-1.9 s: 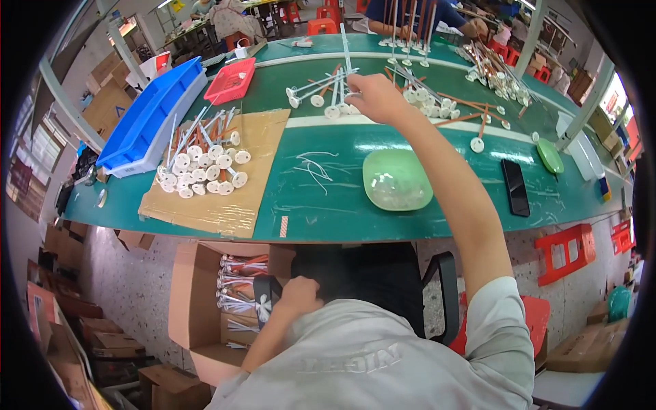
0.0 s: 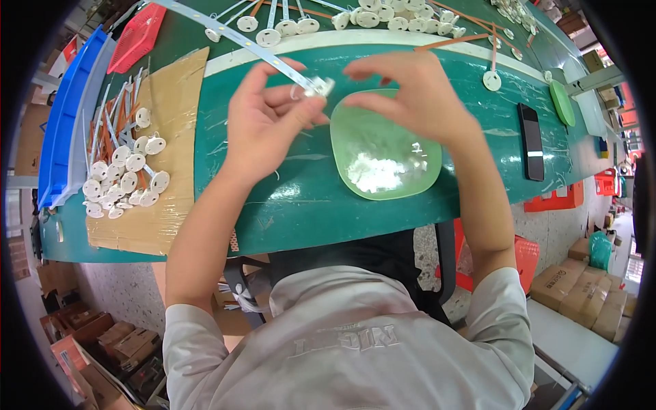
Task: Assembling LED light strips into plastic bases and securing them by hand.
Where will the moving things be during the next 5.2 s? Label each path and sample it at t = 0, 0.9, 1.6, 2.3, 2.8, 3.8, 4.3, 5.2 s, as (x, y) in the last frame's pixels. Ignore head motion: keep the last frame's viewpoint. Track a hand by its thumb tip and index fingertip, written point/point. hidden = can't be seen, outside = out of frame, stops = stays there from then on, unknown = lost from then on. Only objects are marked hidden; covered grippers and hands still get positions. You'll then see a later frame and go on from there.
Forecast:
LED strip with round white base: (246, 43) (278, 63) (290, 73) (290, 73) (267, 60) (240, 141) (244, 133) (211, 136)
green plastic bowl of clear tabs: (386, 146) (334, 176) (340, 181) (348, 183) stops
left hand: (319, 100)/(304, 69) (332, 100)/(306, 75) (339, 112)/(310, 85) (339, 112)/(309, 80) (332, 114)/(304, 81) (308, 149)/(288, 72) (294, 159)/(299, 88) (304, 166)/(299, 109)
right hand: (364, 95)/(356, 71) (359, 148)/(360, 141) (365, 154)/(359, 145) (359, 188)/(341, 177) (352, 176)/(342, 170) (350, 122)/(348, 109) (340, 140)/(341, 127) (336, 144)/(337, 137)

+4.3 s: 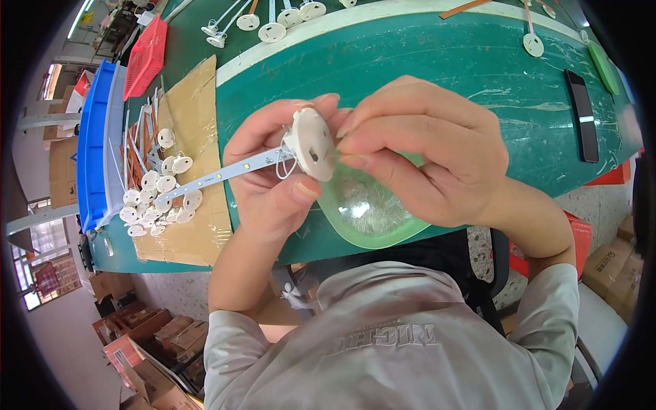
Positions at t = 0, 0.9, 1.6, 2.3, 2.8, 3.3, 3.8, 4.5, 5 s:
LED strip with round white base: (241, 168) (213, 171) (81, 187) hidden hidden hidden hidden hidden hidden
LED strip with round white base: hidden hidden outside outside outside (205, 22) (213, 114) (238, 60) (205, 77)
left hand: (301, 191)/(300, 95) (320, 190)/(305, 119) (130, 204)/(131, 210) (97, 159)/(102, 157) (268, 84)/(271, 100) (274, 85)/(293, 71) (298, 179)/(311, 129) (313, 155)/(336, 107) (303, 112)/(307, 71)
right hand: (360, 151)/(355, 140) (357, 155)/(353, 152) (359, 103)/(357, 100) (350, 22)/(345, 8) (320, 11)/(320, 9) (330, 97)/(322, 88) (343, 167)/(336, 174) (355, 141)/(351, 136) (381, 201)/(363, 175)

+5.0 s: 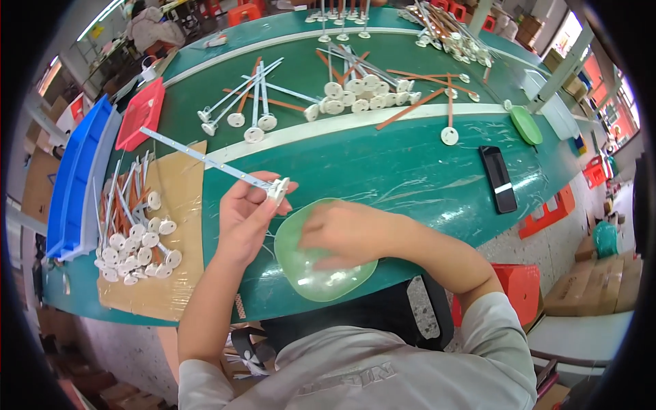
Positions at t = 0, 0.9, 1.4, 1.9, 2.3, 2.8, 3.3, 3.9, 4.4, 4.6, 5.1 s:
LED strip with round white base: (217, 165) (223, 180) (213, 210) (209, 221) (268, 376) outside outside (267, 362) (286, 348) (282, 346) (215, 338)
small clear plastic tab: hidden hidden (307, 208) (304, 204) hidden hidden hidden (357, 333) (337, 336) (335, 334) hidden
left hand: (275, 202)/(278, 173) (289, 215)/(286, 180) (288, 213)/(276, 180) (291, 224)/(276, 187) (336, 379)/(298, 339) outside/(320, 397) outside/(303, 382) (321, 348)/(290, 303) (328, 358)/(310, 310) (330, 354)/(313, 307) (300, 344)/(289, 311)
right hand: (326, 269)/(312, 250) (327, 226)/(319, 223) (318, 206)/(314, 204) (317, 210)/(318, 207) (324, 315)/(326, 309) (329, 348)/(330, 344) (332, 350)/(333, 346) (376, 327)/(374, 328) (347, 331)/(351, 327) (343, 327)/(346, 325) (340, 332)/(336, 321)

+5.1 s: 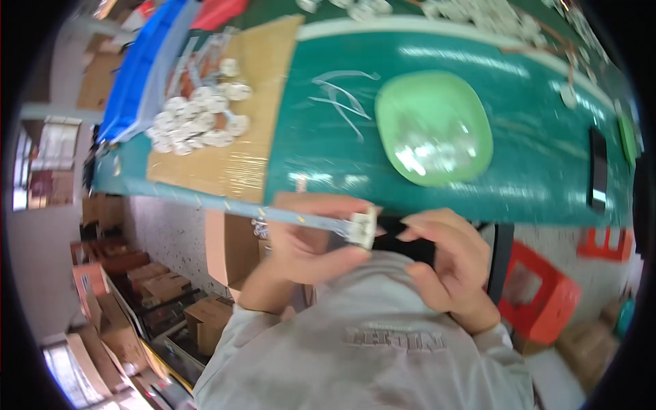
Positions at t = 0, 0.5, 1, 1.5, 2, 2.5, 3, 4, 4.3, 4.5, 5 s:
LED strip with round white base: (256, 212) (156, 92) hidden hidden hidden hidden hidden hidden hidden hidden hidden
LED strip with round white base: outside outside outside outside (393, 20) (540, 200) (540, 161) (407, 202) (364, 195) (369, 185) (230, 121)
left hand: (362, 252)/(363, 207) (158, 106)/(149, 120) outside outside (343, 130)/(326, 112) (414, 251)/(399, 233) (424, 290)/(424, 239) (398, 288)/(421, 258) (404, 283)/(419, 237) (398, 290)/(424, 232) (353, 191)/(342, 153)
right hand: (415, 254)/(418, 237) (469, 235)/(469, 232) (531, 168)/(533, 171) (521, 169)/(524, 170) (457, 201)/(471, 187) (431, 243)/(435, 239) (439, 242)/(435, 241) (429, 284)/(429, 295) (433, 283)/(433, 293) (428, 293)/(424, 302) (432, 158)/(418, 137)

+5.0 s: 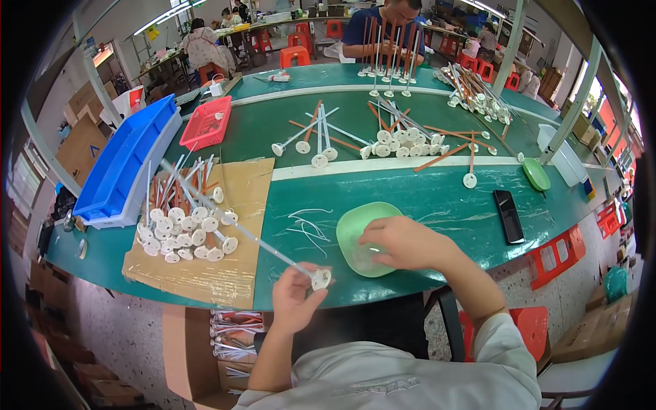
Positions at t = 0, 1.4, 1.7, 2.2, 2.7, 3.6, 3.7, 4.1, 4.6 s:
LED strip with round white base: (251, 236) (255, 243) (296, 229) (303, 246) (366, 328) (340, 332) (341, 333) (331, 323) (301, 321)
small clear plastic tab: hidden (394, 256) (384, 233) (389, 254) (389, 333) (387, 334) (385, 332) hidden hidden
left hand: (328, 290)/(317, 264) (342, 280)/(328, 257) (373, 265)/(358, 239) (363, 270)/(345, 240) (367, 362)/(364, 290) (386, 363)/(381, 310) (387, 361)/(374, 309) (381, 351)/(369, 302) (365, 329)/(352, 286)
right hand: (378, 257)/(367, 246) (403, 248)/(399, 246) (393, 234)/(394, 231) (399, 250)/(394, 249) (392, 336)/(400, 328) (389, 335)/(394, 326) (386, 334)/(392, 325) (387, 323)/(388, 320) (371, 315)/(371, 310)

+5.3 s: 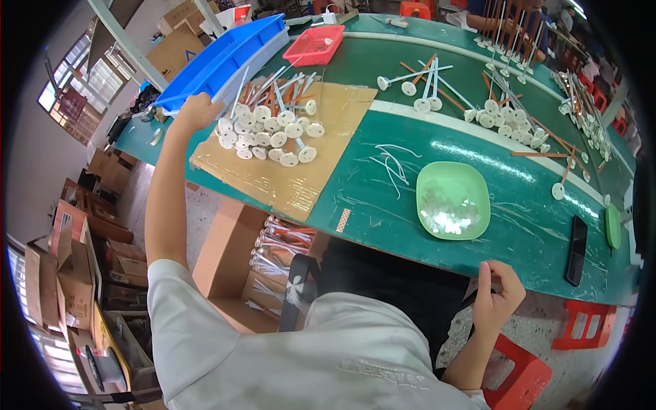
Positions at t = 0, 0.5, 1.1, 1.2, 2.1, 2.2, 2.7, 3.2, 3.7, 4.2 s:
LED strip with round white base: (413, 76) (413, 76) (415, 77) (403, 59) (391, 206) (389, 203) (353, 206) (380, 186) (336, 153) (342, 156)
left hand: (223, 108)/(211, 109) (269, 152)/(273, 162) (328, 189)/(324, 200) (330, 186)/(326, 196) (386, 320)/(408, 291) (389, 320)/(409, 291) (380, 316)/(399, 286) (376, 280)/(396, 262) (394, 230)/(401, 207) (401, 241)/(409, 216)
right hand: (489, 266)/(490, 267) (493, 199)/(497, 198) (386, 91)/(388, 91) (386, 85)/(387, 86) (410, 320)/(413, 314) (412, 319)/(413, 315) (407, 303)/(405, 303) (408, 284)/(407, 269) (450, 219)/(445, 204) (447, 217)/(449, 204)

